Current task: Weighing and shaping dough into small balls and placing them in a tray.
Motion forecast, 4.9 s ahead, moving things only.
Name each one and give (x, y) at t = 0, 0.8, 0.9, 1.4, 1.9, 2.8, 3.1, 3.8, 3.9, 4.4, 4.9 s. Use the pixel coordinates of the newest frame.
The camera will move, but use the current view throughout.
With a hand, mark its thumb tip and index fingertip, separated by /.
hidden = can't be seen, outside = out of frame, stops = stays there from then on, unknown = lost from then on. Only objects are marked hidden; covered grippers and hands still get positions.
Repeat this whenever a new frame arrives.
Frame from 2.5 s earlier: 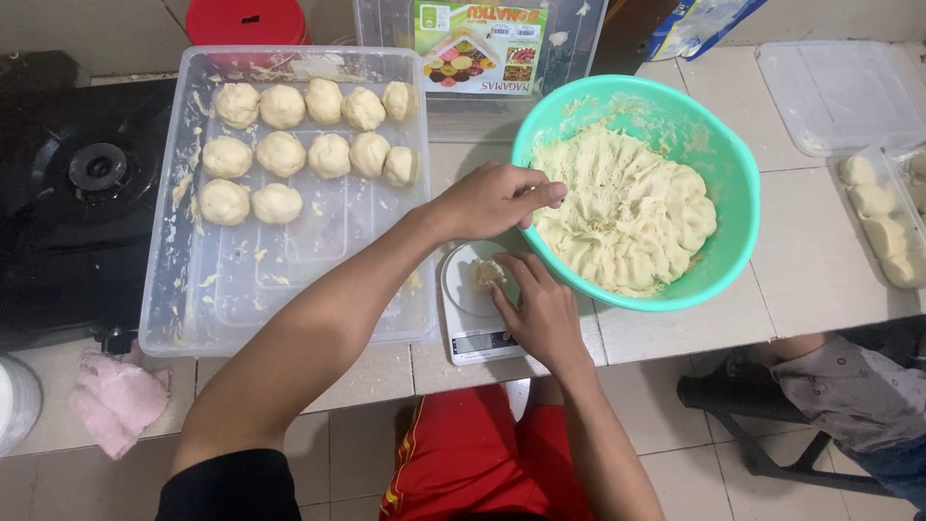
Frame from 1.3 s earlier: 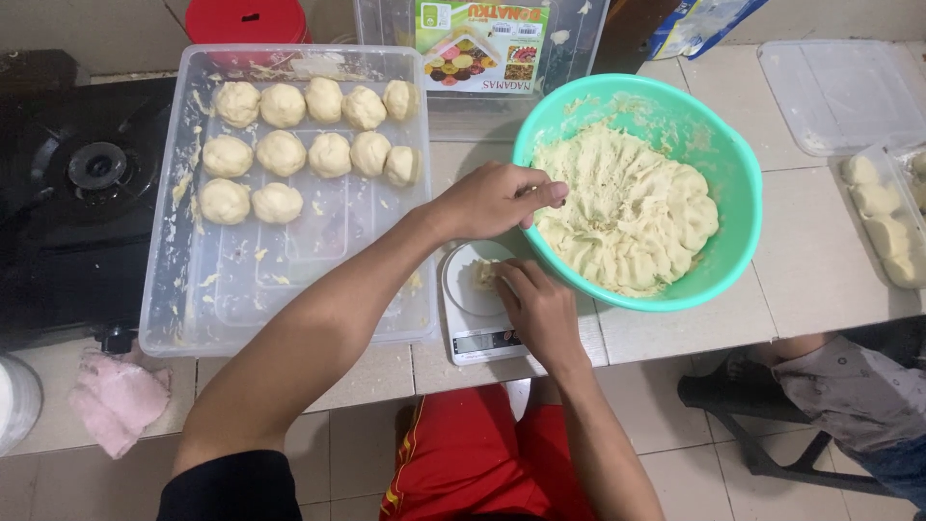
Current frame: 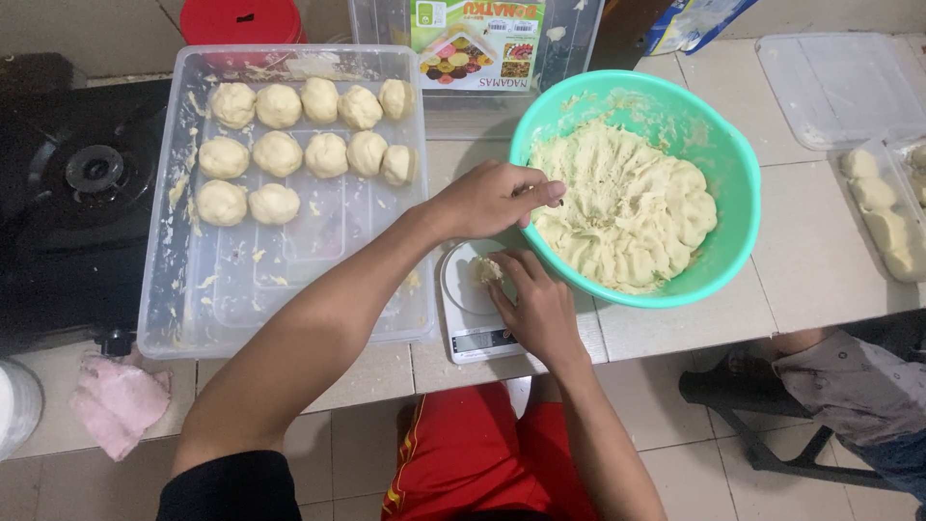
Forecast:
small portion of pale dough: (486, 271) (485, 271) (485, 270) (516, 277) (538, 282) (494, 269) (488, 270) (496, 272) stops
small torn scrap of dough: hidden hidden hidden hidden hidden (537, 198) (541, 217) (532, 242) (533, 246) (547, 266) (522, 241)
left hand: (562, 184)/(554, 209) (563, 182)/(554, 211) (562, 184)/(553, 211) (564, 248)/(563, 226) (558, 193)/(552, 203) (549, 218)/(552, 197) (545, 237)/(553, 214) (540, 271)/(548, 250) (542, 271)/(547, 253) (545, 277)/(550, 264) (537, 236)/(529, 240)
right hand: (492, 280)/(489, 258) (500, 285)/(496, 260) (504, 281)/(496, 264) (550, 249)/(550, 237) (542, 324)/(555, 302) (497, 286)/(504, 259) (498, 286)/(508, 268) (537, 269)/(537, 250) (540, 268)/(544, 255) (558, 301)/(568, 285) (627, 248)/(626, 251)

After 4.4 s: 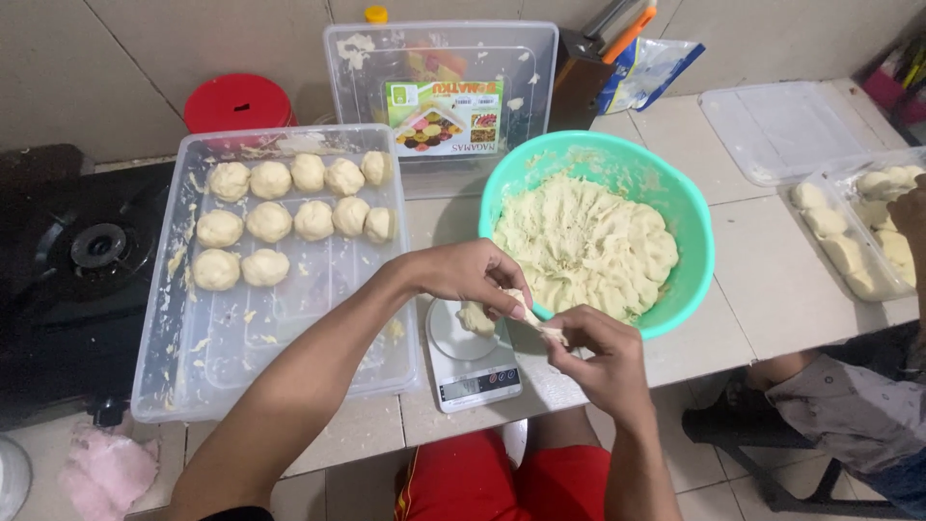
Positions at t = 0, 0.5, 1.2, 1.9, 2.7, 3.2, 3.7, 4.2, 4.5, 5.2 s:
small portion of pale dough: (476, 318) (476, 318) (476, 318) (455, 337) (463, 328) stops
small torn scrap of dough: (524, 308) (499, 286) (476, 298) hidden hidden hidden hidden hidden hidden hidden
left hand: (522, 318)/(527, 306) (512, 281)/(506, 286) (477, 316)/(480, 298) (476, 297)/(479, 289) (472, 290)/(474, 282) (490, 305)/(482, 285) (489, 285)/(456, 285) (487, 284)/(467, 295) (476, 284)/(465, 298) (478, 284)/(468, 298)
right hand: (537, 340)/(544, 324) (599, 287)/(600, 290) (499, 359)/(509, 340) (481, 316)/(477, 313) (466, 350)/(460, 318) (476, 327)/(481, 308) (481, 346)/(479, 319) (586, 316)/(590, 302) (605, 287)/(596, 265) (466, 356)/(479, 308)

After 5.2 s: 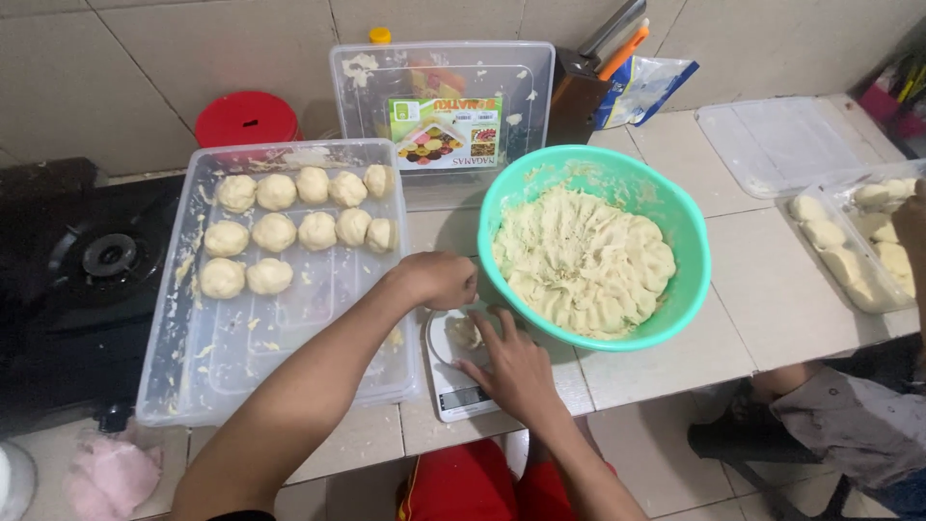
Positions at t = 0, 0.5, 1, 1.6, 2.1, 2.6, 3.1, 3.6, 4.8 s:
small portion of pale dough: (463, 331) (471, 324) (464, 216) (465, 209) (469, 196) (466, 195) (483, 198) (481, 210) (483, 214)
left hand: (472, 291)/(462, 305) (486, 267)/(473, 292) (479, 160)/(490, 187) (482, 175)/(484, 188) (494, 192)/(473, 163) (499, 204)/(467, 161) (500, 211)/(488, 198) (511, 214)/(499, 210) (512, 215)/(500, 206)
right hand: (460, 363)/(473, 316) (454, 333)/(462, 303) (445, 231)/(453, 175) (444, 244)/(460, 176) (456, 234)/(488, 153) (452, 238)/(481, 156) (463, 224)/(489, 154) (463, 231)/(482, 159) (456, 231)/(472, 173)

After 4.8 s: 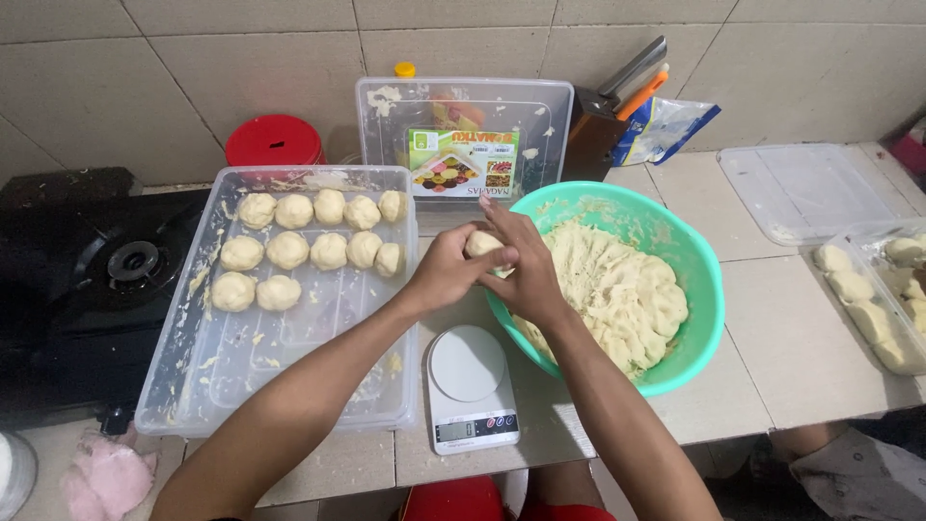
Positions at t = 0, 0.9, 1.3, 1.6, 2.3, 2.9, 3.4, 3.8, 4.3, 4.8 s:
small portion of pale dough: (486, 249) (499, 249) (500, 238) (492, 229) (485, 239) (512, 230) (472, 363) (461, 356) (464, 356) hidden
left hand: (516, 252)/(506, 241) (521, 266)/(515, 243) (537, 269)/(505, 213) (514, 240)/(501, 216) (507, 240)/(486, 196) (483, 207)/(484, 191) (463, 212)/(477, 202) (467, 213)/(482, 209) (477, 218)/(488, 217) (492, 233)/(498, 227)
right hand: (458, 264)/(476, 209) (465, 258)/(484, 216) (479, 244)/(496, 216) (469, 249)/(495, 205) (471, 253)/(483, 219) (491, 237)/(511, 204) (459, 376)/(460, 344) (461, 369)/(461, 340) (516, 359)/(514, 345) (453, 390)/(442, 331)

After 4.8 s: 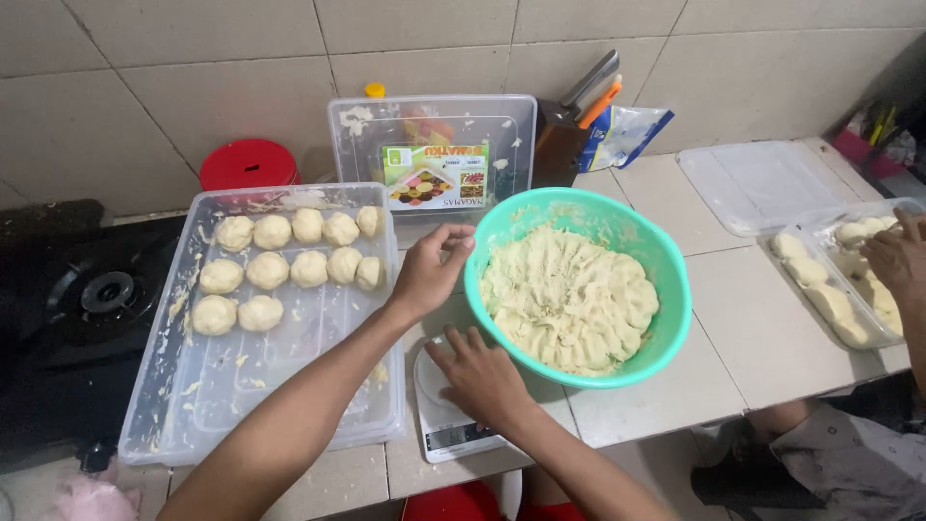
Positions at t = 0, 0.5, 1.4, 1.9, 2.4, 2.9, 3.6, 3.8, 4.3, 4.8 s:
small portion of pale dough: hidden hidden (460, 246) (465, 246) (462, 243) (466, 245) (493, 246) (456, 365) (448, 363) (443, 367)
left hand: (469, 240)/(475, 234) (456, 225)/(470, 229) (467, 239)/(445, 208) (484, 246)/(471, 245) (486, 247)/(473, 235) (485, 251)/(473, 237) (418, 205)/(434, 200) (425, 217)/(453, 212) (429, 218)/(471, 230) (437, 219)/(474, 234)
right hand: (443, 396)/(428, 339) (447, 375)/(437, 356) (447, 266)/(457, 213) (441, 266)/(448, 211) (451, 265)/(451, 210) (452, 260)/(449, 213) (481, 257)/(480, 223) (442, 384)/(438, 357) (442, 368)/(448, 354) (442, 378)/(436, 351)

